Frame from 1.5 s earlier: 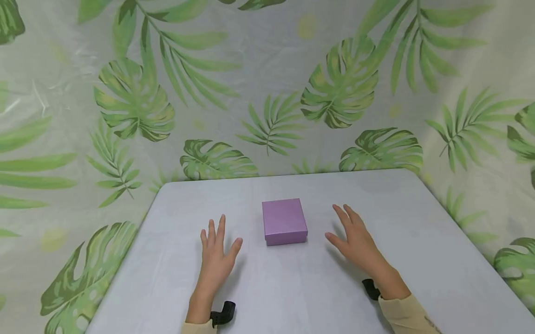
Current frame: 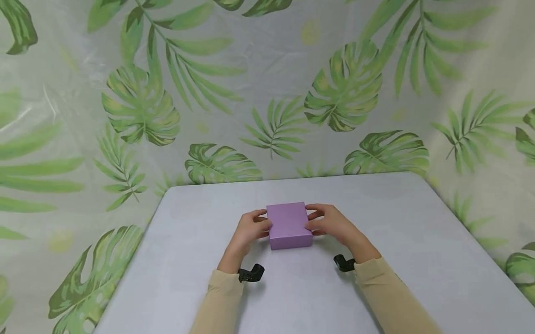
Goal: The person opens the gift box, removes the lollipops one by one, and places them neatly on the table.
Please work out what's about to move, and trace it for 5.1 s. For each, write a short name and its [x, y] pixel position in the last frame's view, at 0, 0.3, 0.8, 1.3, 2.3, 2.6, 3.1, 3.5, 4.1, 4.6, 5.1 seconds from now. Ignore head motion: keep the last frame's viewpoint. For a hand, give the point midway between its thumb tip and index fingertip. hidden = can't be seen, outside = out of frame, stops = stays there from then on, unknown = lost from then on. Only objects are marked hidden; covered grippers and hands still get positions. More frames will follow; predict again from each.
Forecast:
purple gift box lid: [288, 221] [288, 221] [288, 221] [287, 220] [286, 212] [284, 207] [283, 206] [279, 204] [278, 202] [269, 207] [252, 214]
left hand: [272, 216] [273, 217] [273, 217] [271, 215] [266, 204] [264, 199] [262, 201] [260, 199] [263, 203] [254, 204] [236, 216]
right hand: [307, 215] [308, 215] [308, 215] [308, 214] [307, 203] [306, 198] [305, 197] [303, 195] [302, 197] [293, 208] [275, 218]

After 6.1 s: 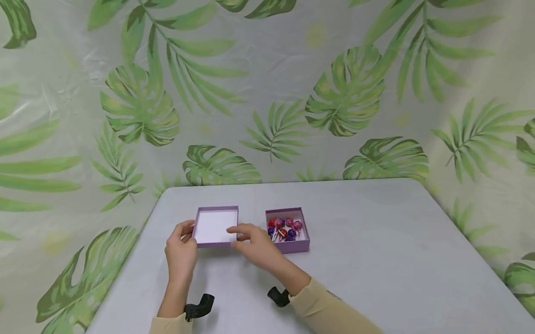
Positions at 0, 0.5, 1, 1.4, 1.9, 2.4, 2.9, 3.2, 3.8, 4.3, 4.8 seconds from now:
purple gift box lid: [216, 226] [215, 235] [214, 240] stops
left hand: [198, 229] [196, 238] [195, 243] [195, 243] [194, 244] [195, 240] [206, 225] [232, 226] [261, 228] [270, 230] [273, 230]
right hand: [233, 236] [230, 246] [229, 251] [231, 248] [232, 246] [233, 241] [245, 225] [260, 218] [277, 217] [280, 220] [280, 222]

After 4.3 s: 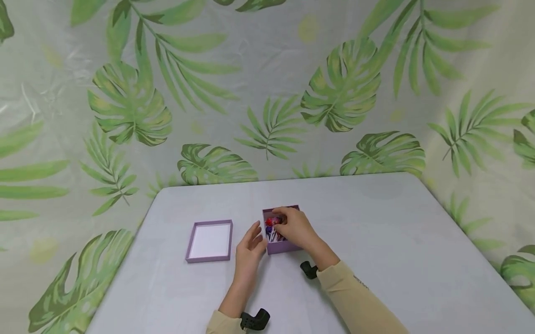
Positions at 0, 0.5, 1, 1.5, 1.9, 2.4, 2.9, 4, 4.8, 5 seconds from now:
pink lollipop: [276, 222] [275, 222] [274, 227] [272, 227] [274, 224] [280, 213] [289, 210] [308, 207] [312, 217] [312, 218]
right hand: [277, 218] [277, 220] [276, 226] [274, 227] [276, 224] [282, 213] [290, 207] [309, 204] [313, 214] [313, 215]

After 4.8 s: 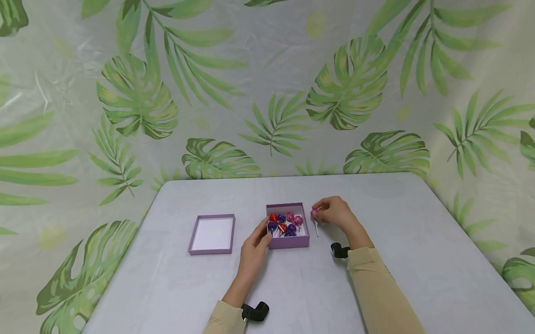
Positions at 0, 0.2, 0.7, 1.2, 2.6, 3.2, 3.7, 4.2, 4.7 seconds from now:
right hand: [316, 211] [316, 212] [317, 215] [318, 215] [321, 205] [310, 203] [294, 210] [283, 216] [280, 221]

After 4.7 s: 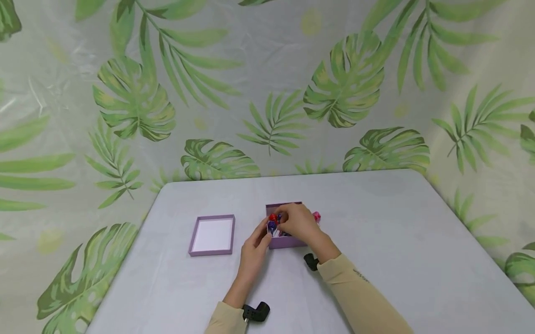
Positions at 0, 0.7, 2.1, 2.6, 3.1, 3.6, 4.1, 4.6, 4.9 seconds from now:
red lollipop: [273, 218] [273, 218] [272, 217] [272, 215] [278, 209] [298, 202] [318, 204] [327, 213] [327, 214]
right hand: [279, 220] [283, 221] [284, 215] [285, 214] [291, 210] [311, 205] [331, 207] [338, 215] [339, 219]

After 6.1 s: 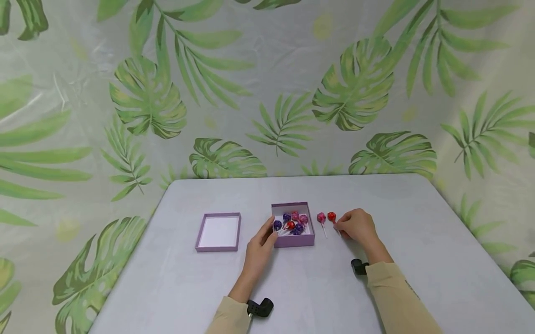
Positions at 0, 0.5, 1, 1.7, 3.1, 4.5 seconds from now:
right hand: [339, 226] [341, 220] [327, 209] [303, 211] [292, 225] [291, 223]

